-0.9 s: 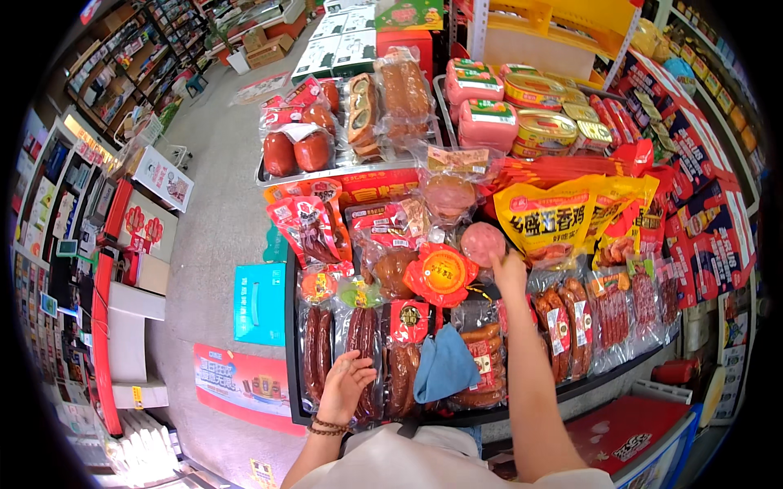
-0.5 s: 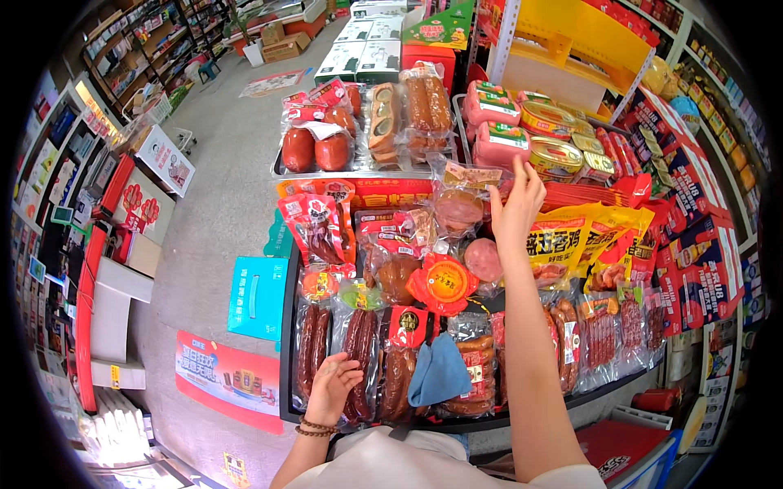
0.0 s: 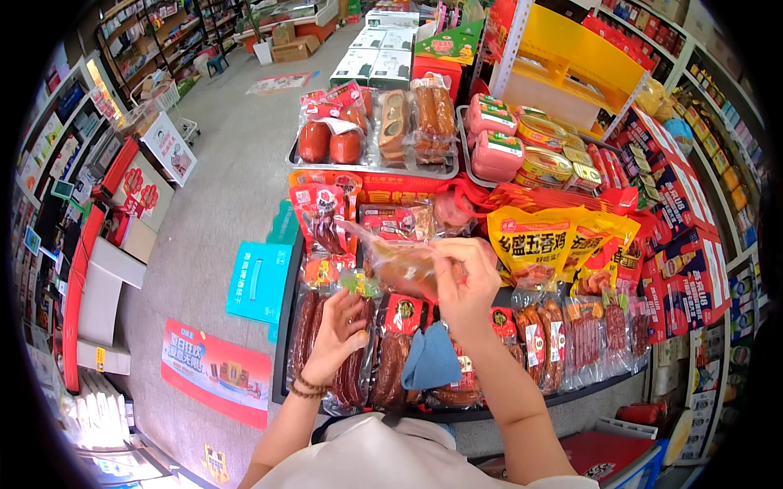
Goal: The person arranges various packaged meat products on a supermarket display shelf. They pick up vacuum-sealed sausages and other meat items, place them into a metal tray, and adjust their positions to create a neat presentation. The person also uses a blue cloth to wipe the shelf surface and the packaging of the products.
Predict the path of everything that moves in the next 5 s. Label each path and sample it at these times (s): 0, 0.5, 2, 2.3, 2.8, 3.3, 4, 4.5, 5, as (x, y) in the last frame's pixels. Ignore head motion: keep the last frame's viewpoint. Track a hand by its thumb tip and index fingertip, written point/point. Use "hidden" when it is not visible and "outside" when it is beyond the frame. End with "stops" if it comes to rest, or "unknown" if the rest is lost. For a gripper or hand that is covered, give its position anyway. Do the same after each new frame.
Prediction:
vacuum-packed round ham with gold label: (406, 265) (400, 340) (357, 419) (362, 443) (403, 476) (407, 467) (411, 455) (379, 416) (343, 376)
left hand: (366, 331)/(346, 290) (385, 353)/(374, 329) (333, 418)/(346, 398) (347, 462)/(356, 424) (318, 297)/(309, 281) (347, 303)/(340, 283) (340, 314)/(325, 287) (345, 423)/(365, 394) (310, 370)/(326, 352)
right hand: (435, 256)/(440, 250) (451, 286)/(436, 290) (366, 436)/(393, 414) (399, 458)/(407, 435) outside/(467, 460) unknown

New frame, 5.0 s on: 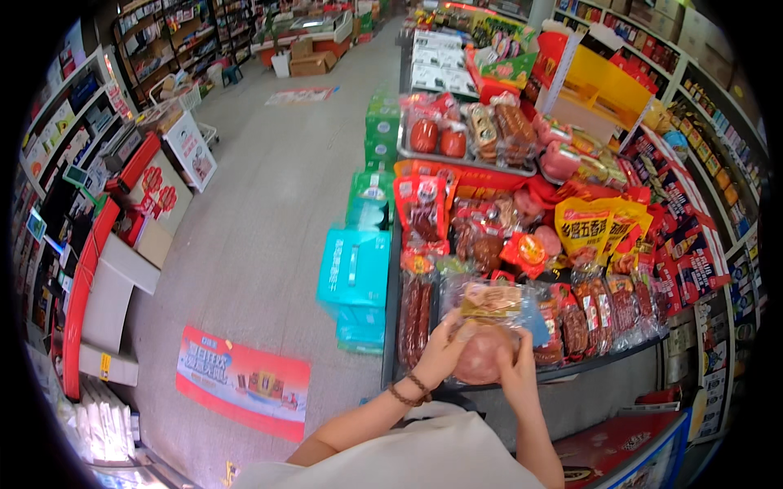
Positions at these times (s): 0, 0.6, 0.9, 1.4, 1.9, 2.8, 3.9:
vacuum-packed round ham with gold label: (486, 334) (462, 339) (437, 342) (438, 350) (425, 362) (445, 372) (490, 341)
left hand: (472, 324)/(474, 311) (460, 368)/(463, 351) (415, 347)/(425, 338) (405, 359)/(413, 347) (420, 382)/(410, 349) (437, 355)/(443, 347) (470, 320)/(478, 317)
right hand: (497, 348)/(511, 327) (485, 359)/(489, 347) (459, 377)/(467, 353) (442, 382)/(457, 354) (431, 394)/(445, 367) (456, 392)/(463, 369) (509, 354)/(500, 352)

